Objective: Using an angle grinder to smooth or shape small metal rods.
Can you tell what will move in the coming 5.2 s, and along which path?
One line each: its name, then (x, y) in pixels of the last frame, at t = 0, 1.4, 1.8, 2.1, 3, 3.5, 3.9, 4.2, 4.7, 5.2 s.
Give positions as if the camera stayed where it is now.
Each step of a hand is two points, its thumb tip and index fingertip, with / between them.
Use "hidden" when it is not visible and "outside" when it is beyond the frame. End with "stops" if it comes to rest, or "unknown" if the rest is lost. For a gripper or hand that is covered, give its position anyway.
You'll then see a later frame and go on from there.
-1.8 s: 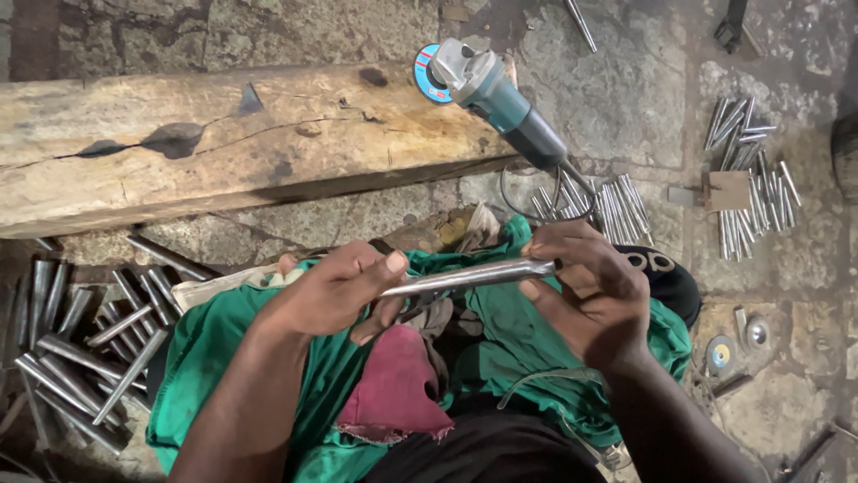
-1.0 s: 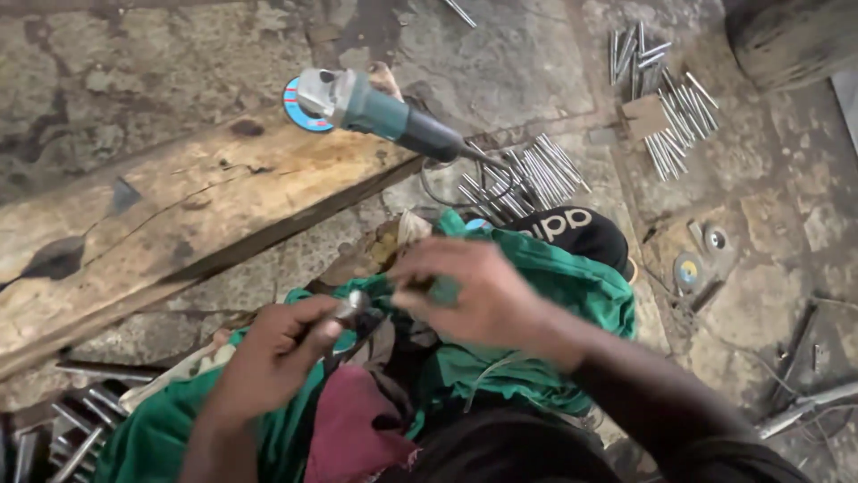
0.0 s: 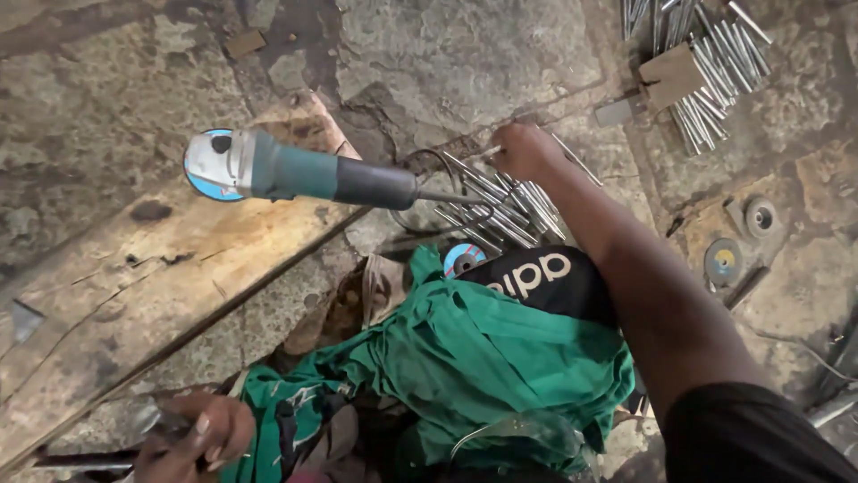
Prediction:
thick steel rod: (161, 423) (217, 384) (211, 359) (201, 369) (217, 386) (170, 405) (55, 415) (116, 315) (92, 306) (85, 298)
left hand: (203, 421)/(206, 452) (217, 361)/(244, 366) (222, 342)/(239, 350) (215, 339)/(229, 344) (239, 341)/(239, 349) (217, 354)/(212, 348) (148, 343)/(136, 342) (171, 304)/(165, 284) (173, 308)/(142, 292) (181, 289)/(129, 266)
right hand: (493, 161)/(496, 146) (517, 136)/(513, 126) (551, 284)/(548, 263) (561, 475)/(533, 417) (560, 467)/(548, 443) (414, 458)/(387, 397) (331, 359)/(335, 332) (320, 384)/(306, 344) (301, 421)/(297, 386) (353, 460)/(316, 421)

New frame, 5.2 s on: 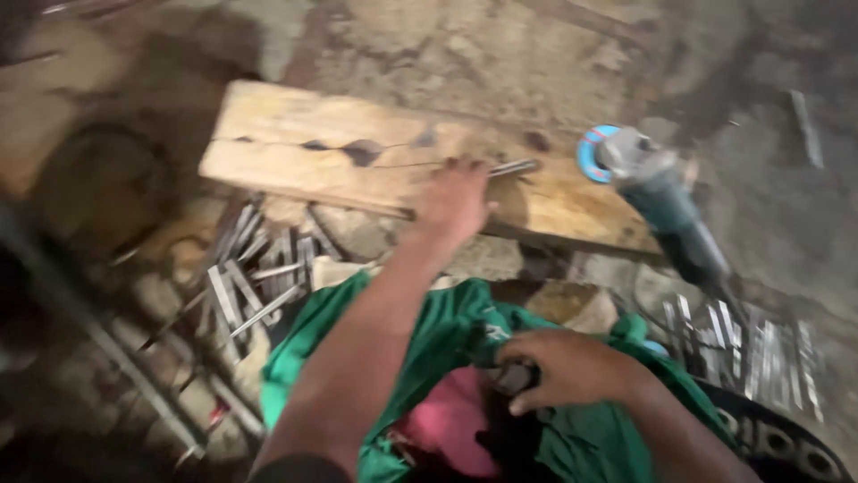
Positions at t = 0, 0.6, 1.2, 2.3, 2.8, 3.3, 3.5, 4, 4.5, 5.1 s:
grey work glove with pink cuff: (476, 409) (636, 337) (542, 263) (551, 262) (544, 269) (539, 266) (540, 257) (532, 266) (558, 267) (542, 247)
left hand: (492, 208)/(482, 171) (511, 202)/(496, 162) (502, 233)/(481, 243) (563, 277)/(551, 273) (558, 307)/(576, 281) (530, 288)/(518, 244) (547, 272)/(540, 264) (527, 314)/(522, 310) (545, 323)/(549, 309) (538, 296)/(541, 266)
right hand: (519, 410)/(501, 361) (576, 317)/(572, 273) (621, 282)/(612, 264) (577, 276)/(575, 263) (571, 290)/(572, 258) (564, 274)/(569, 271) (561, 275)/(567, 275) (554, 274)/(560, 281) (517, 320)/(541, 337) (515, 320)/(534, 307)

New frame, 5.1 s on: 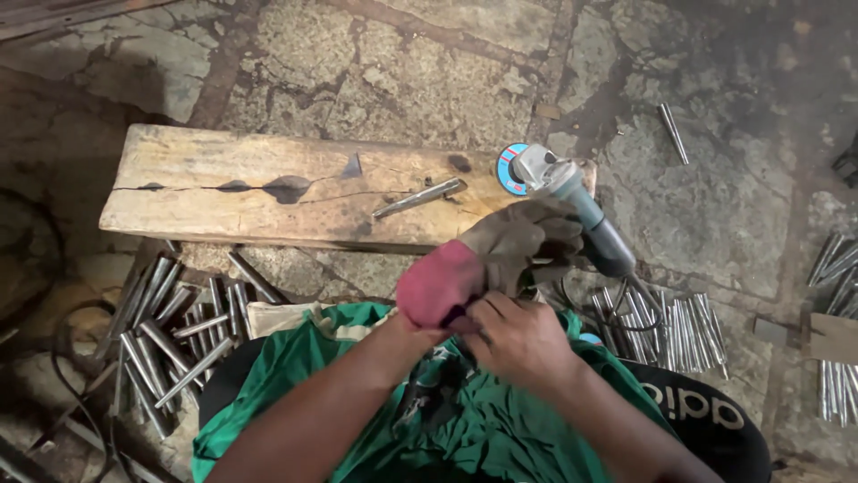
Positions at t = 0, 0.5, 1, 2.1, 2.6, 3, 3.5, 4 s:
grey work glove with pink cuff: (483, 262) (437, 238) (450, 254) (368, 339) (360, 247) (298, 268) (345, 208) (397, 233)
left hand: (484, 308)/(483, 280) (404, 163)/(484, 124) (478, 156)/(525, 151) (435, 304)/(404, 153) (412, 315)/(426, 226) (373, 218)/(279, 139) (372, 194)/(331, 145) (428, 217)/(421, 188)
right hand: (464, 335)/(480, 320) (444, 361)/(457, 358) (431, 401)/(443, 396) (520, 460)/(523, 450) (508, 434)/(510, 424) (453, 327)/(458, 306) (530, 334)/(523, 326) (518, 319)/(519, 312)

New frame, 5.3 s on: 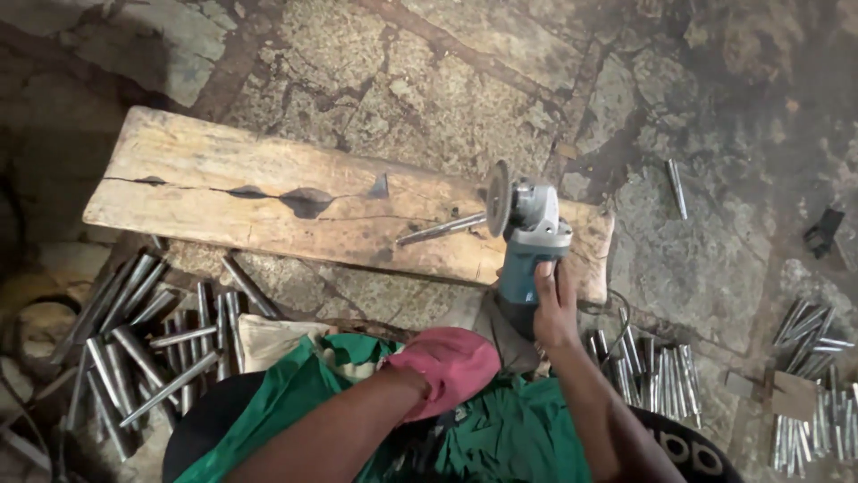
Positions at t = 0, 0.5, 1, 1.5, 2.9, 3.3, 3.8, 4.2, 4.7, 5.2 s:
thick steel rod: (444, 228) (444, 228) (444, 228) (446, 234) (446, 266) (445, 258) (445, 252) (446, 248) (446, 255) (439, 255)
teal angle grinder with blue disc: (528, 266) (533, 268) (588, 253) (557, 264) (544, 295) (541, 302) (536, 295) (535, 302) (551, 291) (536, 283)
grey work glove with pink cuff: (476, 352) (471, 357) (406, 269) (392, 277) (394, 303) (393, 291) (390, 278) (382, 274) stops
left hand: (424, 381)/(424, 369) (457, 372)/(440, 373) (443, 232)/(437, 201) (414, 231)/(414, 207) (388, 297)/(407, 279) (411, 290)/(406, 282) (409, 272)/(412, 272) (379, 297)/(401, 282) (390, 284)/(396, 275) (392, 283)/(399, 266)
right hand: (542, 265)/(523, 253) (524, 287)/(512, 261) (563, 273)/(597, 239) (541, 285)/(576, 253) (533, 320)/(550, 278) (529, 328)/(543, 280) (527, 324)/(538, 278) (531, 331)/(544, 282) (538, 317)/(557, 274) (524, 308)/(544, 262)

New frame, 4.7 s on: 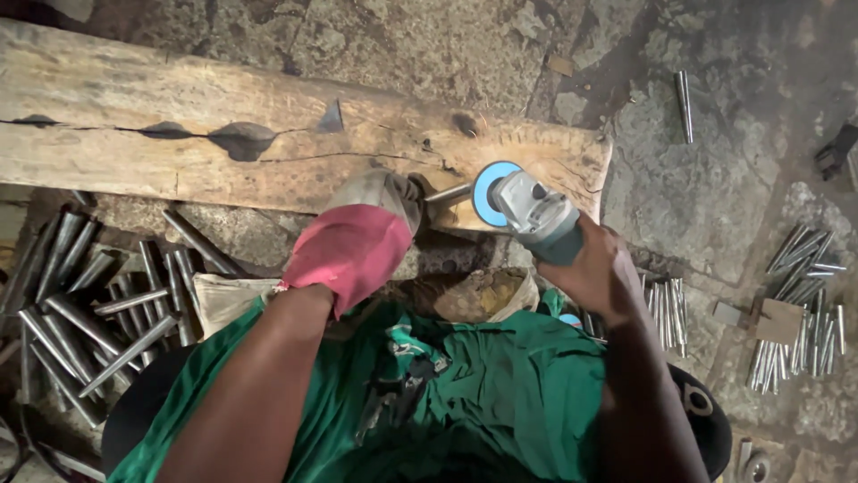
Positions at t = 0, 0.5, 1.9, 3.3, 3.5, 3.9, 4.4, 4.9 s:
teal angle grinder with blue disc: (555, 236) (537, 226) (542, 218) (531, 213) (532, 219) (533, 214) (534, 212) (542, 226)
left hand: (370, 238)/(377, 226) (372, 236)/(380, 215) (401, 213)/(409, 178) (396, 224)/(402, 194) (379, 213)/(397, 193) (386, 201)/(406, 203) (354, 166)/(360, 166) (339, 163)/(338, 150)
right hand: (540, 266)/(563, 215) (524, 255)/(548, 200) (527, 244)/(558, 190) (517, 241)/(547, 184) (519, 243)/(541, 187) (516, 241)/(541, 189) (517, 235)/(545, 188) (526, 252)/(548, 197)

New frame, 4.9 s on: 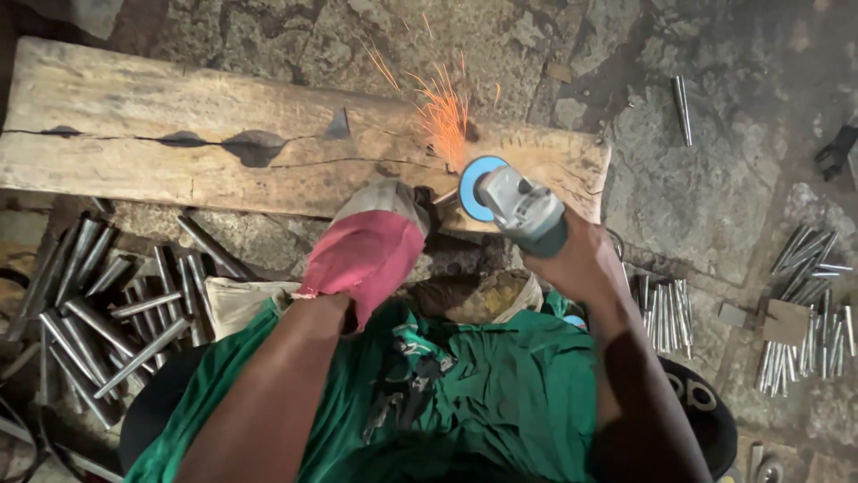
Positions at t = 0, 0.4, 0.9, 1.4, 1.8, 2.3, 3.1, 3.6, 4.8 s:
thick steel rod: (437, 201) (432, 206) (432, 227) (434, 230) (435, 227) (441, 222) (442, 237) (440, 237) (440, 229)
teal angle grinder with blue disc: (542, 232) (546, 246) (549, 250) (547, 250) (542, 249) (545, 251) (554, 231) (548, 238) (573, 247)
grey work glove with pink cuff: (370, 239) (367, 246) (376, 285) (380, 280) (378, 276) stops
left hand: (342, 173)/(341, 161) (365, 215)/(366, 202) (422, 250)/(415, 244) (411, 275)/(409, 258) (408, 275)/(405, 261) (396, 273)/(395, 257) (396, 281)/(397, 263) (382, 289)/(382, 289) (389, 292)/(394, 289)
right hand: (526, 257)/(546, 203) (536, 273)/(555, 224) (537, 280)/(552, 231) (533, 282)/(550, 238) (529, 280)/(546, 234) (534, 280)/(549, 233) (538, 260)/(563, 212) (535, 262)/(557, 210) (554, 273)/(577, 227)

